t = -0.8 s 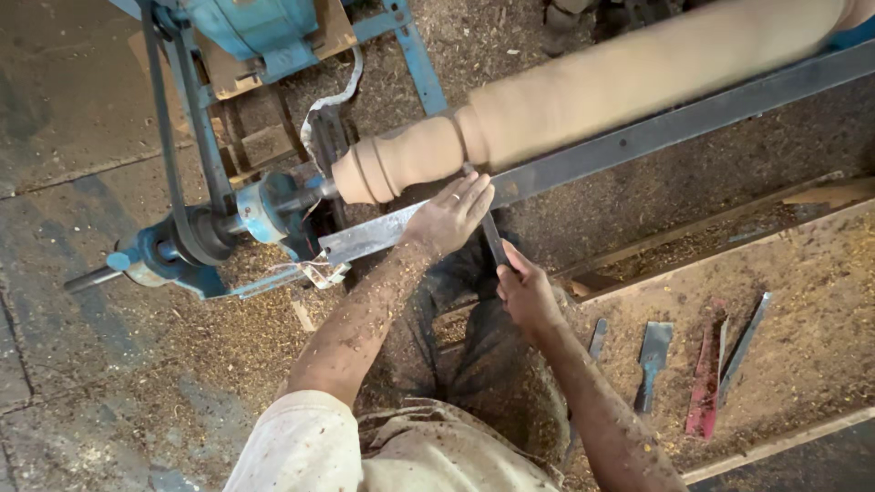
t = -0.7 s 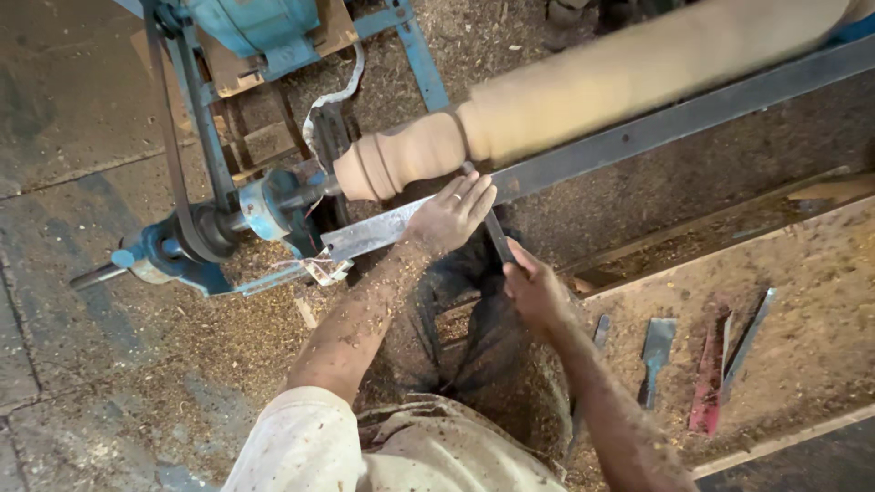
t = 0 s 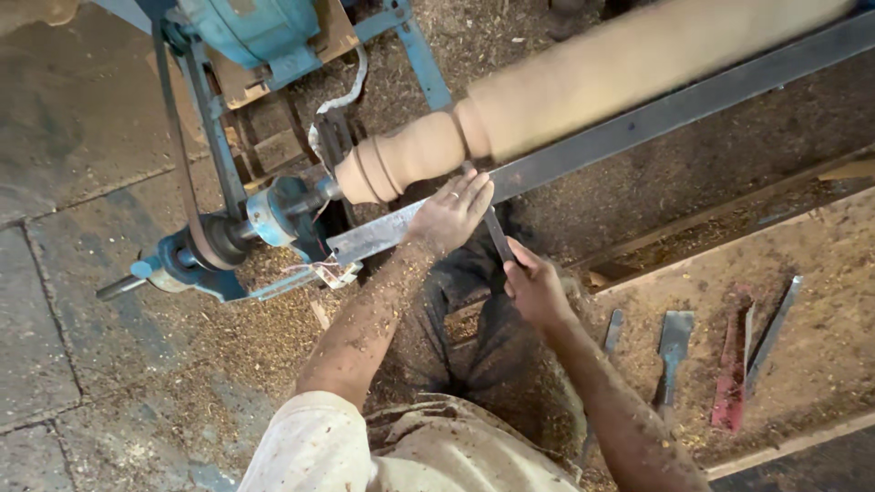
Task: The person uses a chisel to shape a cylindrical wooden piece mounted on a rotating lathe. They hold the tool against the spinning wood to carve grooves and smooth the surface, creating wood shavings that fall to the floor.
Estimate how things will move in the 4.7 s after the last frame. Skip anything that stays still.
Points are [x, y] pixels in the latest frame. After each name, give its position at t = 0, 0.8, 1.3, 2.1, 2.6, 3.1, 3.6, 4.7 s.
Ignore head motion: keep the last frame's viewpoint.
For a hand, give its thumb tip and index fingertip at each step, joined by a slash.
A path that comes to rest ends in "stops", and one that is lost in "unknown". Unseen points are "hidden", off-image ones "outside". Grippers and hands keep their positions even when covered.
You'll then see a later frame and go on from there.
dark flat steel chisel: [498, 235] [491, 237] [529, 244] [609, 385] stops
long narrow steel chisel: [772, 332] [772, 332] [772, 332] [772, 332] [772, 332] [772, 332] [772, 332] [856, 328]
left hand: [478, 210]/[487, 182] [488, 208]/[485, 179] [483, 217]/[486, 187] [405, 287]/[397, 259] [401, 304]/[394, 272] [392, 303]/[382, 276] [388, 301]/[379, 276] [429, 258]/[420, 237]
right hand: [505, 266]/[500, 238] [495, 265]/[489, 237] [548, 294]/[551, 265] [618, 392]/[636, 378] [611, 401]/[610, 403] [594, 396]/[602, 398] [716, 353]/[724, 358] [807, 345]/[799, 355]

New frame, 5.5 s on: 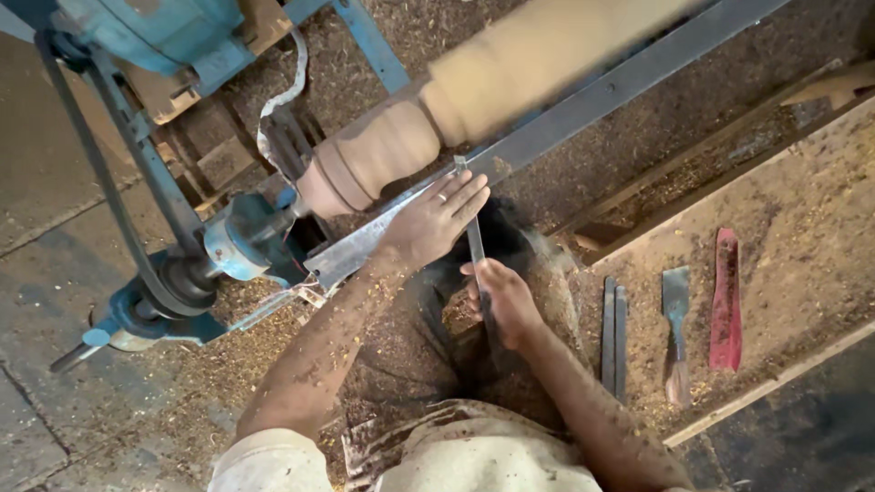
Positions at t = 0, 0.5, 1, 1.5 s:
long narrow steel chisel: [476, 246] [475, 234] [477, 226] [468, 228]
left hand: [462, 223]/[483, 193] [459, 217]/[478, 183] [458, 213]/[479, 178] [463, 207]/[477, 175]
right hand: [480, 265]/[465, 270] [481, 257]/[475, 235] [478, 251]/[478, 222] [463, 252]/[469, 221]

